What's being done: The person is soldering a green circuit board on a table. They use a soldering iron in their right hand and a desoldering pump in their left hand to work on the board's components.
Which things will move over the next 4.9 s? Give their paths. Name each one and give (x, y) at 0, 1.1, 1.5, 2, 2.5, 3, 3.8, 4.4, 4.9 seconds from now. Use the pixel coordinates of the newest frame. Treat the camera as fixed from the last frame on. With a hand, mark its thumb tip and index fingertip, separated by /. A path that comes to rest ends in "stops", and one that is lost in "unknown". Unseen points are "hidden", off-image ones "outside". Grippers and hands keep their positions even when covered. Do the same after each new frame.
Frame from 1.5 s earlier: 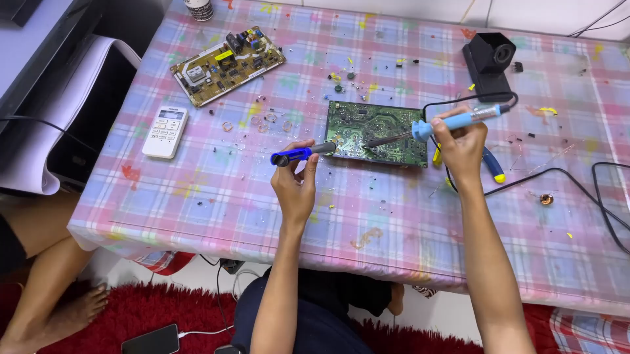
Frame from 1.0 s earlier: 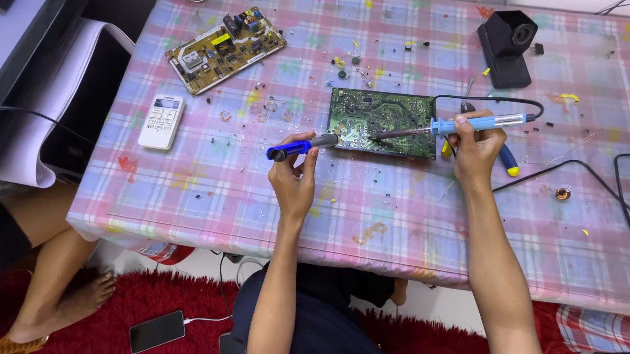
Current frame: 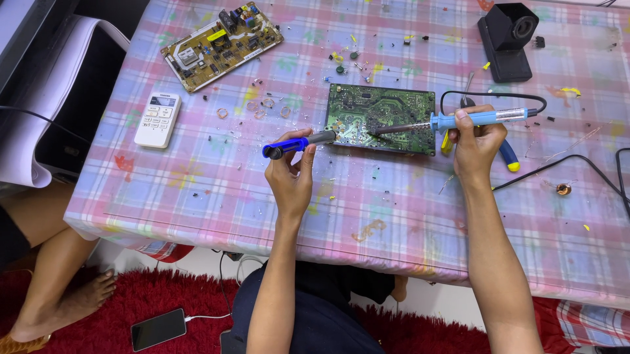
light blue soldering iron: (454, 121) (414, 70) (410, 72) (410, 71) (405, 68) (413, 69) (417, 69) (412, 74) (401, 70)
blue and grey desoldering pump: (301, 143) (300, 143) (299, 144) (300, 145) (300, 146) (277, 145) (284, 143) (268, 141) (284, 133)
left hand: (311, 144)/(301, 136) (308, 146)/(304, 137) (309, 147)/(304, 138) (309, 149)/(304, 138) (311, 149)/(304, 138) (286, 144)/(282, 134) (295, 143)/(289, 135) (257, 133)/(271, 127) (294, 131)/(297, 125)
right hand: (457, 107)/(458, 114) (394, 78)/(401, 78) (392, 82)/(401, 80) (391, 83)/(399, 80) (384, 79)/(394, 78) (395, 84)/(402, 80) (397, 79)/(410, 82) (396, 91)/(398, 78) (390, 88)/(395, 75)

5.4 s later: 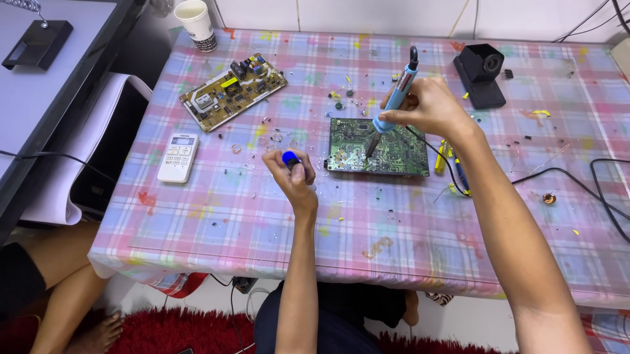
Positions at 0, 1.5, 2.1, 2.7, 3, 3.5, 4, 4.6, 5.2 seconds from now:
light blue soldering iron: (396, 101) (446, 145) (461, 142) (446, 149) stops
blue and grey desoldering pump: (293, 162) (336, 163) (336, 132) (294, 177) stops
left hand: (299, 161)/(285, 159) (346, 165)/(331, 157) (350, 135)/(339, 124) (303, 175)/(288, 172) stops
right hand: (385, 117)/(390, 105) (436, 139)/(436, 140) (459, 133)/(460, 136) (441, 141)/(444, 142) stops

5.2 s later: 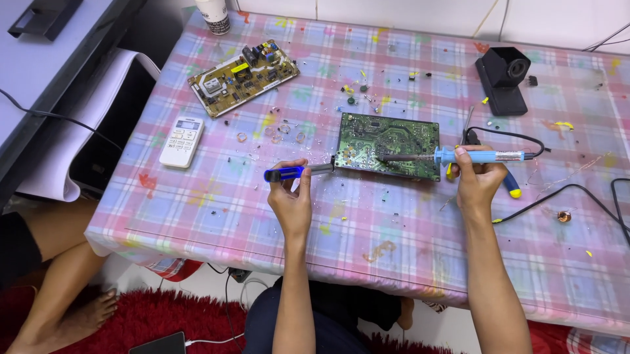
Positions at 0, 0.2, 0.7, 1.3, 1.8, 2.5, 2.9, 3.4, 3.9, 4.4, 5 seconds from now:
light blue soldering iron: (458, 156) (455, 153) (418, 103) (446, 124) (484, 146) (476, 146) (477, 145) (481, 147) (479, 150) stops
blue and grey desoldering pump: (299, 171) (300, 171) (290, 169) (294, 173) (301, 172) (300, 170) (282, 167) (265, 179) (285, 175) (294, 168) (283, 177)
left hand: (308, 168)/(294, 166) (309, 167)/(294, 165) (298, 168)/(288, 161) (305, 171)/(291, 167) (311, 169)/(296, 166) (311, 169)/(294, 165) (289, 168)/(274, 162) (234, 199)/(262, 182) (279, 179)/(266, 172) (287, 165)/(264, 175) (293, 171)/(280, 167)
right hand: (455, 146)/(458, 149) (453, 142)/(455, 145) (406, 114)/(407, 109) (433, 119)/(439, 119) (489, 136)/(489, 141) (476, 135)/(478, 137) (481, 136)/(482, 141) (485, 138)/(485, 143) (482, 138)/(484, 143) (484, 138)/(486, 142) (480, 140)/(481, 143)

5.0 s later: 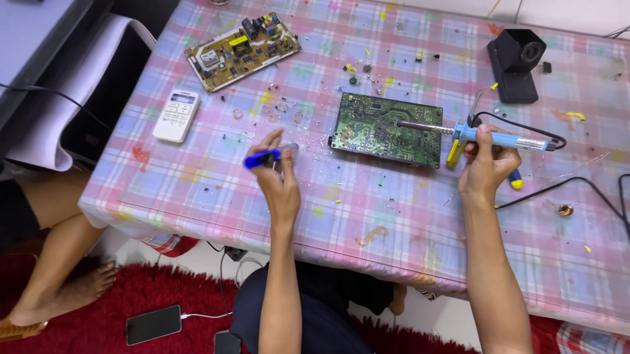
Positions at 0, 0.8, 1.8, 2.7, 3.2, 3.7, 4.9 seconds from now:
light blue soldering iron: (478, 136) (479, 135) (481, 137) (521, 146) (523, 150) (471, 141) (436, 132)
blue and grey desoldering pump: (274, 155) (279, 157) (283, 153) (299, 144) (295, 149) stops
left hand: (285, 150)/(271, 145) (290, 154)/(275, 152) (293, 150)/(280, 147) (306, 143)/(297, 139) (305, 148)/(297, 142) (309, 150)/(299, 146) (305, 149)/(292, 144)
right hand: (483, 126)/(484, 131) (484, 126)/(484, 131) (485, 128)/(487, 131) (526, 133)/(525, 138) (529, 137)/(525, 144) (474, 132)/(475, 135) (440, 121)/(438, 124)

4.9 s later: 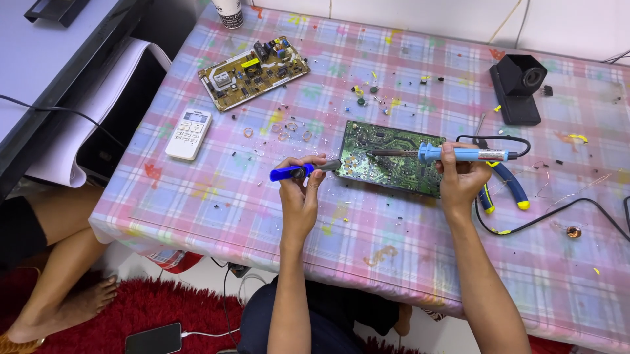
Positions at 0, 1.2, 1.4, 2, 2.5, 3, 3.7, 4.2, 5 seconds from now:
light blue soldering iron: (444, 153) (443, 155) (439, 139) (415, 113) (420, 113) (448, 149) (446, 152) (446, 152) (414, 122)
blue and grey desoldering pump: (307, 169) (328, 164) (324, 164) (316, 169) (318, 170) (320, 162) (323, 163) (324, 163) (311, 165)
left hand: (317, 169)/(305, 164) (339, 169)/(324, 161) (336, 167)/(321, 160) (327, 175)/(312, 163) (326, 175)/(313, 162) (332, 165)/(317, 157) (335, 167)/(319, 159) (335, 167)/(320, 159) (321, 169)/(304, 161)
right hand: (447, 143)/(446, 146) (445, 145)/(444, 149) (434, 128)/(439, 134) (400, 119)/(403, 116) (404, 112)/(410, 113) (450, 143)/(450, 143) (452, 143)/(451, 145) (451, 144)/(450, 144) (403, 129)/(405, 122)

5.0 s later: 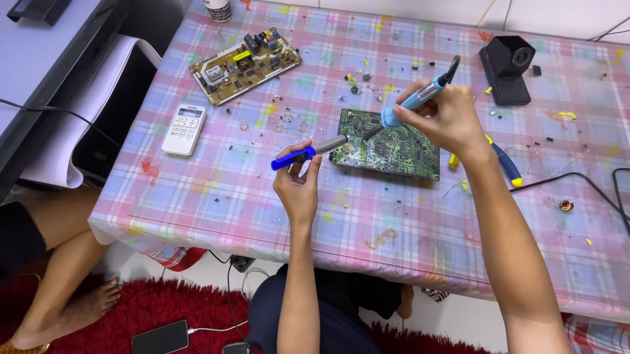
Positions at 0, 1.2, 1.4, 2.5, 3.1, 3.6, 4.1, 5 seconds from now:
light blue soldering iron: (409, 104) (392, 96) (398, 91) (442, 130) (444, 132) (460, 129) (447, 131) (444, 130)
blue and grey desoldering pump: (310, 152) (309, 152) (314, 151) (331, 152) (335, 151) (338, 118) (315, 147) (313, 150)
left hand: (320, 156)/(303, 149) (319, 156)/(305, 145) (325, 156)/(311, 145) (340, 156)/(327, 148) (343, 156)/(331, 148) (345, 123)/(337, 113) (324, 150)/(310, 143) (324, 150)/(307, 144)
right hand: (399, 111)/(400, 104) (381, 105)/(383, 101) (386, 99)/(388, 92) (445, 121)/(444, 126) (447, 122)/(445, 127) (462, 118)/(461, 125) (451, 122)/(450, 128) (447, 120)/(445, 128)

